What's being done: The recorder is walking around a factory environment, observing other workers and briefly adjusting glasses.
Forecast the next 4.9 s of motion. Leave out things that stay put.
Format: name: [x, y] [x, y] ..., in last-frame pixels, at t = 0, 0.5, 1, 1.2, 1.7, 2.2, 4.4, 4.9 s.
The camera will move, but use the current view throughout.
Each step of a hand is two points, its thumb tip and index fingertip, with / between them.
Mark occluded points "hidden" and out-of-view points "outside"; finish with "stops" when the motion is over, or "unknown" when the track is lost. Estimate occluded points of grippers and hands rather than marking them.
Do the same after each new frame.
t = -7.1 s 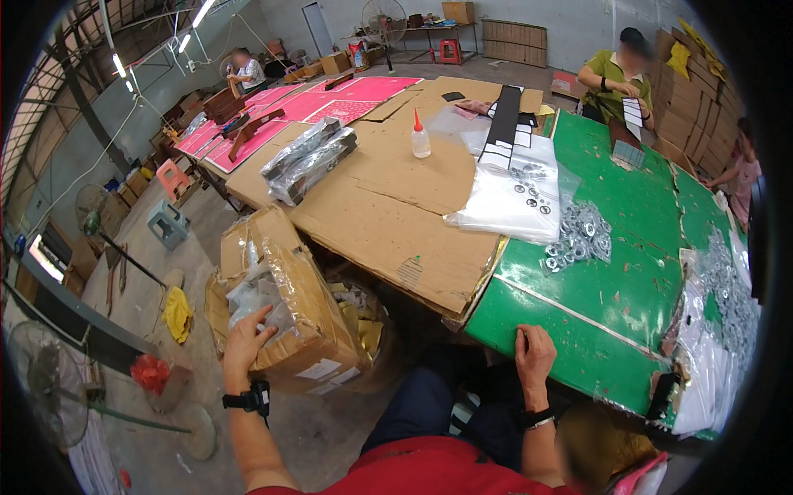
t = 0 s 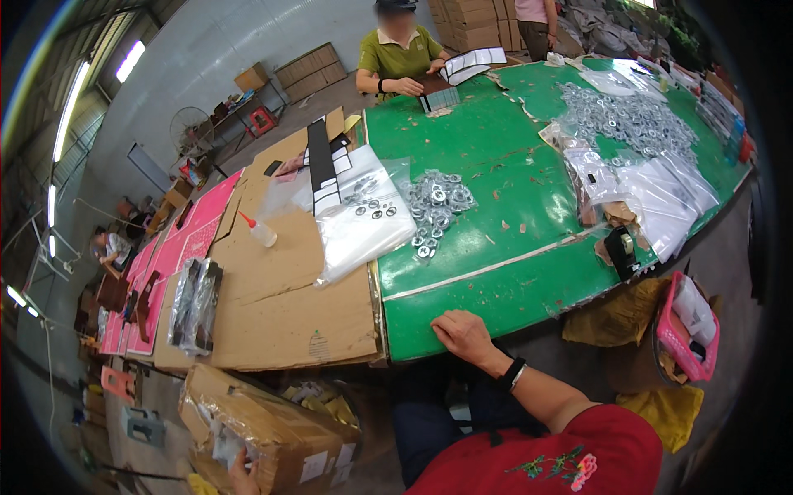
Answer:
right hand: [436, 329]/[438, 327] [436, 329]/[440, 328] [440, 328]/[442, 325] [439, 328]/[441, 325] [440, 327]/[441, 325] [442, 320]/[443, 319] [420, 316]/[424, 316] [418, 319]/[421, 318]

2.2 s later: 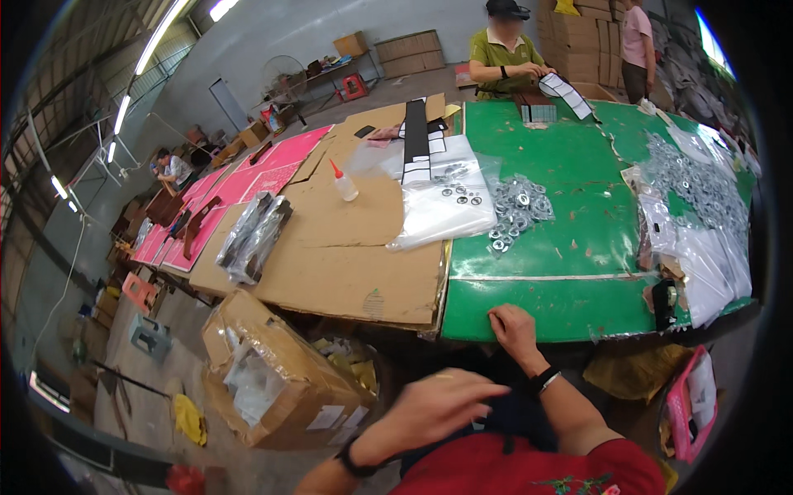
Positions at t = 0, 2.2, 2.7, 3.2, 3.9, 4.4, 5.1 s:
right hand: [492, 316]/[494, 315] [473, 307]/[476, 308] stops

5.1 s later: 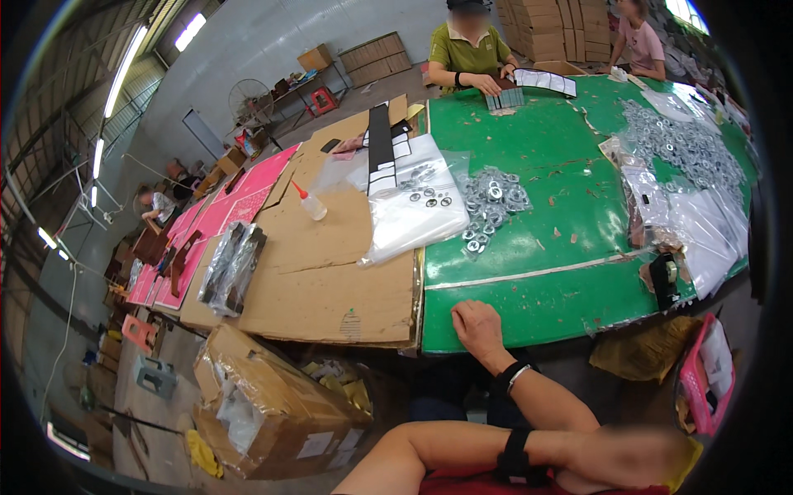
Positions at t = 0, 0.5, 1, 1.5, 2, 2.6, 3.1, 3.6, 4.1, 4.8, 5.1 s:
left hand: outside [640, 493]/[640, 485] [642, 452]/[635, 436] [653, 431]/[640, 435] [656, 403]/[632, 412] [636, 436]/[661, 398] [639, 458]/[637, 453] [649, 481]/[644, 482] [636, 486]/[645, 483] [595, 466]/[609, 465] [628, 475]/[624, 480]

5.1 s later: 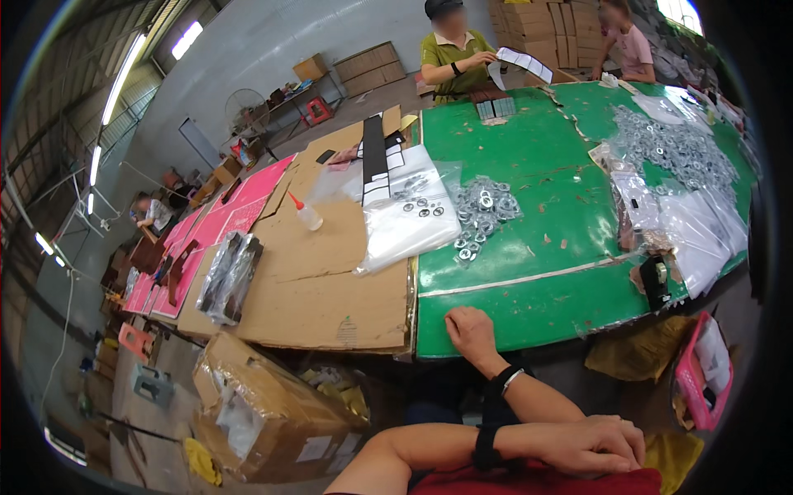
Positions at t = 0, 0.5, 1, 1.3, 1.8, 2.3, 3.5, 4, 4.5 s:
left hand: [623, 471]/[620, 476] [618, 475]/[614, 476] [577, 475]/[603, 464] [635, 471]/[623, 475] [598, 490]/[628, 475] [601, 472]/[621, 466] [601, 475]/[621, 466] [622, 471]/[628, 466] [584, 479]/[620, 458]

